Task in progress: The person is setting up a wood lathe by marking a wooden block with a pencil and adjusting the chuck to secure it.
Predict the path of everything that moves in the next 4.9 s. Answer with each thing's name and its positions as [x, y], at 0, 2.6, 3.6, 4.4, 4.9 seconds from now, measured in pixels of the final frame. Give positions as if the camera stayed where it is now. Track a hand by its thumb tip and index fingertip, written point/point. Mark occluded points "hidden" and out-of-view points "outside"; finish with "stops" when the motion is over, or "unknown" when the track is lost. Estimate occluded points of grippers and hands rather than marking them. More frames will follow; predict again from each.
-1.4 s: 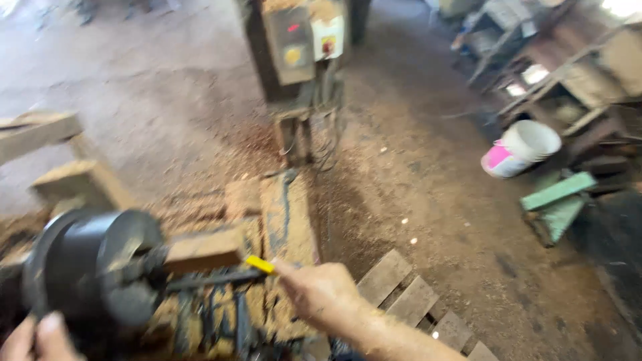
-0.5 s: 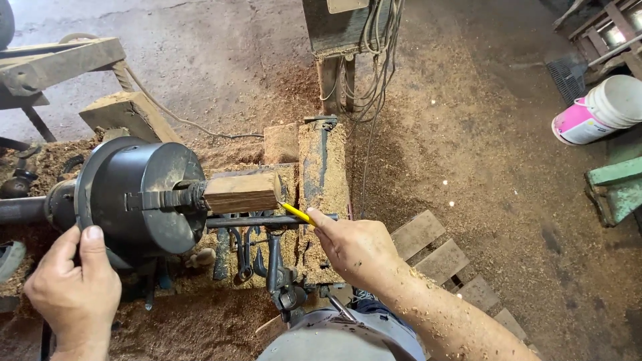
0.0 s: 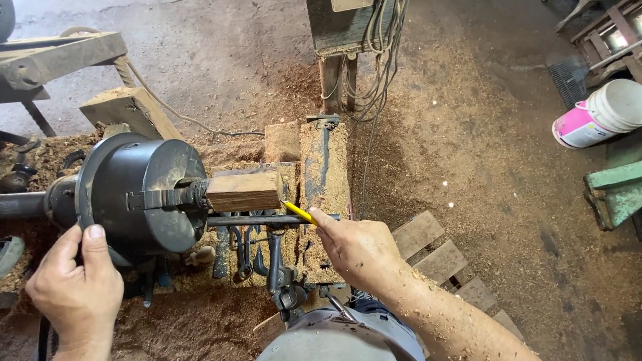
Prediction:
left hand: [93, 228]/[88, 222] [131, 264]/[122, 261] [98, 242]/[105, 261] [151, 262]/[148, 291] [107, 256]/[115, 262]

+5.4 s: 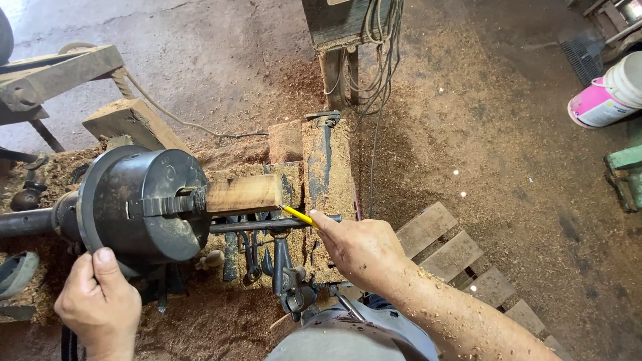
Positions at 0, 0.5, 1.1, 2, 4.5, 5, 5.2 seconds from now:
left hand: [99, 252]/[106, 277] [96, 243]/[103, 262] [126, 269]/[135, 292] [169, 268]/[169, 282] [118, 265]/[128, 284] stops
right hand: [320, 232]/[314, 215] [322, 232]/[313, 214] [325, 232]/[315, 217] [321, 234]/[312, 215] [328, 245]/[314, 224] [319, 232]/[311, 211] [321, 233]/[311, 212]

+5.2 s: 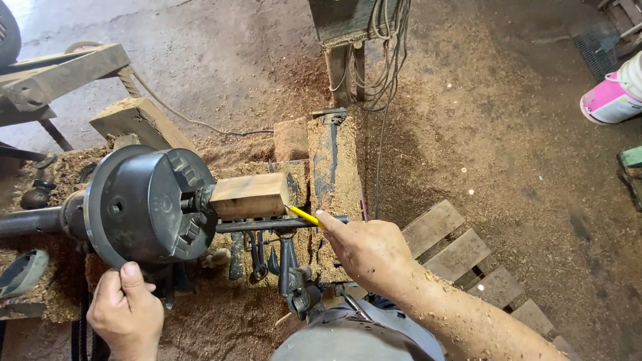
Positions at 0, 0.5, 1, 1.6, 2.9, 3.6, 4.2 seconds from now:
left hand: [128, 264]/[136, 281] [126, 263]/[134, 285] [117, 258]/[128, 283] [94, 237]/[100, 258] [89, 172]/[89, 188] [94, 165]/[98, 195] [98, 137]/[95, 149]

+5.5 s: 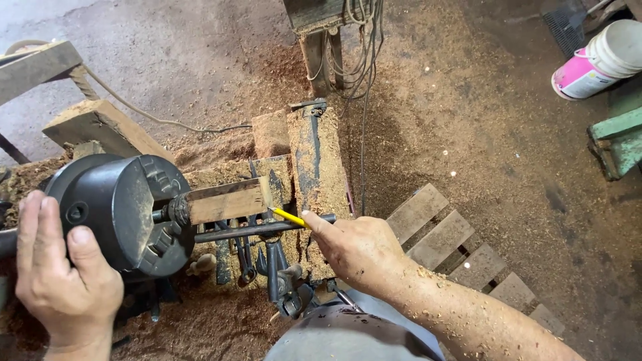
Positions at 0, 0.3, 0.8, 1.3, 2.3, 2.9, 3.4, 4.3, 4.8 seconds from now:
black metal lathe chuck: [120, 217] [125, 217] [126, 220] [126, 223] [124, 223] [124, 221] [130, 205] hidden hidden
left hand: [77, 231]/[48, 200] [74, 208]/[54, 181] [77, 192]/[64, 166] [87, 175]/[79, 153] [100, 162]/[97, 147] [101, 140]/[98, 126] [105, 125]/[105, 116] unknown
right hand: [323, 236]/[306, 216] [321, 235]/[306, 215] [323, 238]/[306, 217] [323, 239]/[305, 217] [323, 238]/[309, 221] [327, 241]/[302, 217] [320, 242]/[316, 233] [318, 239]/[314, 232] [313, 237]/[308, 226]

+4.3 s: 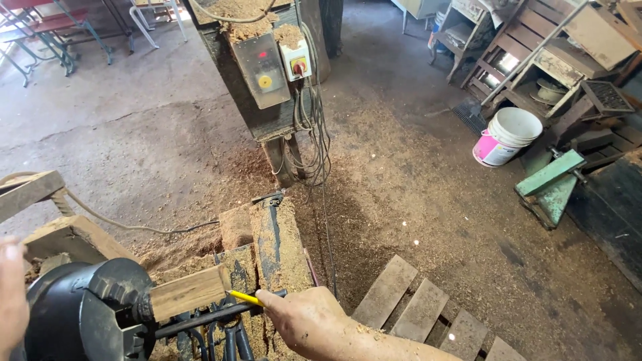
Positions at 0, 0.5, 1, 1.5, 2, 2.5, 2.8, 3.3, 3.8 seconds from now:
black metal lathe chuck: hidden hidden [92, 314] [80, 325] [84, 321] [86, 323] [87, 325] [93, 324] [93, 319]
right hand: [274, 311]/[270, 305] [269, 310]/[265, 301] [273, 310]/[263, 296] [276, 305]/[259, 289] [278, 307]/[262, 289] [276, 308]/[262, 292] [276, 308]/[263, 292] [272, 310]/[261, 301] [268, 310]/[264, 302]

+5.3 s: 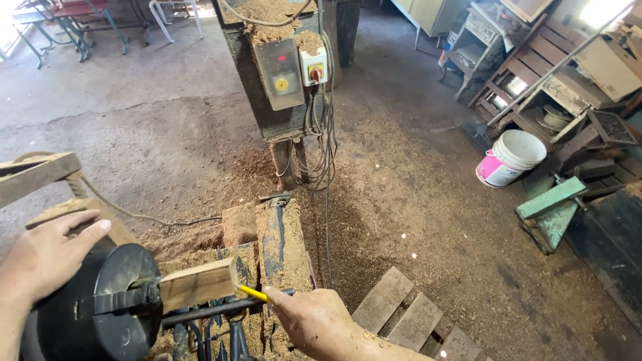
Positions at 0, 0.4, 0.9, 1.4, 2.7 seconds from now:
yellow pencil: [255, 294] [256, 299] outside outside outside
left hand: [106, 223]/[101, 216] [90, 276]/[71, 247] outside outside outside
right hand: [273, 306]/[267, 290] [275, 313]/[265, 295] outside outside outside

